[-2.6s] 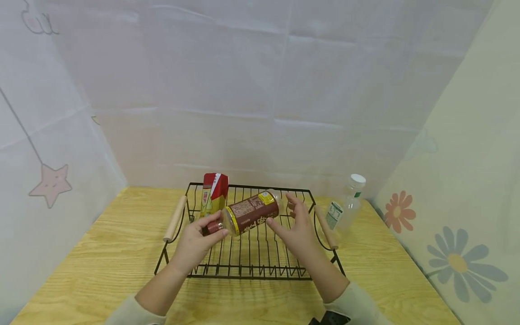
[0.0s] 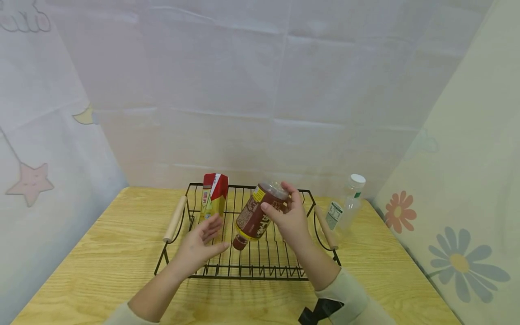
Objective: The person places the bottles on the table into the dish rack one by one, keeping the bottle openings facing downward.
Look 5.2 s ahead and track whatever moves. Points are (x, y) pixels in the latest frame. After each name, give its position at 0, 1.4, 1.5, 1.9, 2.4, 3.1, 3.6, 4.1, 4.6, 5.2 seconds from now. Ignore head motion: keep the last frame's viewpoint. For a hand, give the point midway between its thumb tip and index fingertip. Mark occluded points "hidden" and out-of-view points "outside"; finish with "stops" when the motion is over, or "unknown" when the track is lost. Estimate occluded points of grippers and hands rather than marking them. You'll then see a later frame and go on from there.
brown-labeled bottle with brown cap: (258, 215) (248, 204) (247, 204) (246, 200) (243, 202) (240, 205) stops
left hand: (228, 229) (178, 239) stops
right hand: (277, 193) (260, 179) (259, 180) (254, 177) (251, 179) (247, 182) (245, 182) (244, 181) (245, 181) (251, 178)

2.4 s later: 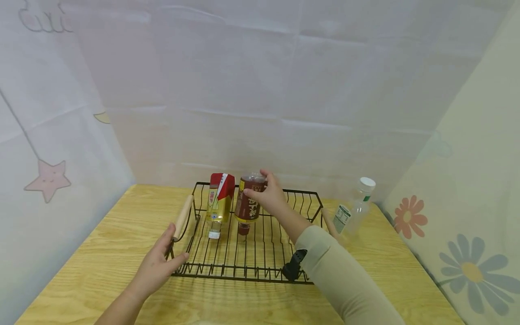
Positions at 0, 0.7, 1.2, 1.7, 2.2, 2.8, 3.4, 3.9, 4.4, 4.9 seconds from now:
right hand: (258, 179) (254, 183) (251, 182) (251, 182) (252, 182) (258, 179) (280, 178) (309, 181) (345, 183) (369, 191)

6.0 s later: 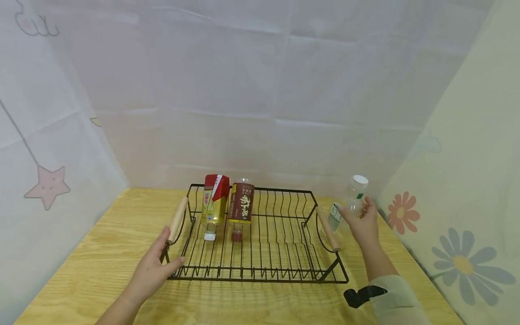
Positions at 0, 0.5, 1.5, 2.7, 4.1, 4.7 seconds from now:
clear bottle with white cap and green label: (347, 208) (347, 208) (350, 196) (353, 173) (297, 183) (284, 193)
right hand: (362, 203) (361, 203) (365, 191) (368, 165) (308, 176) (291, 187)

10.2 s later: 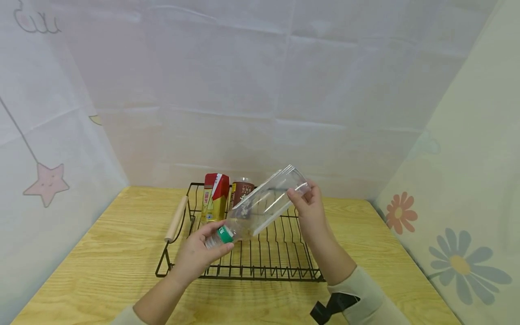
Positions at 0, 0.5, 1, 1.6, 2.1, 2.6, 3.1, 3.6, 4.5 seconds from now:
clear bottle with white cap and green label: (261, 204) (262, 203) (262, 200) (269, 199) (278, 195) stops
left hand: (235, 235) (240, 240) (241, 238) (217, 229) (191, 232) (182, 238) (181, 241) unknown
right hand: (300, 184) (297, 177) (292, 175) (295, 170) (297, 166) (298, 163) (296, 162) (293, 161) (288, 160)

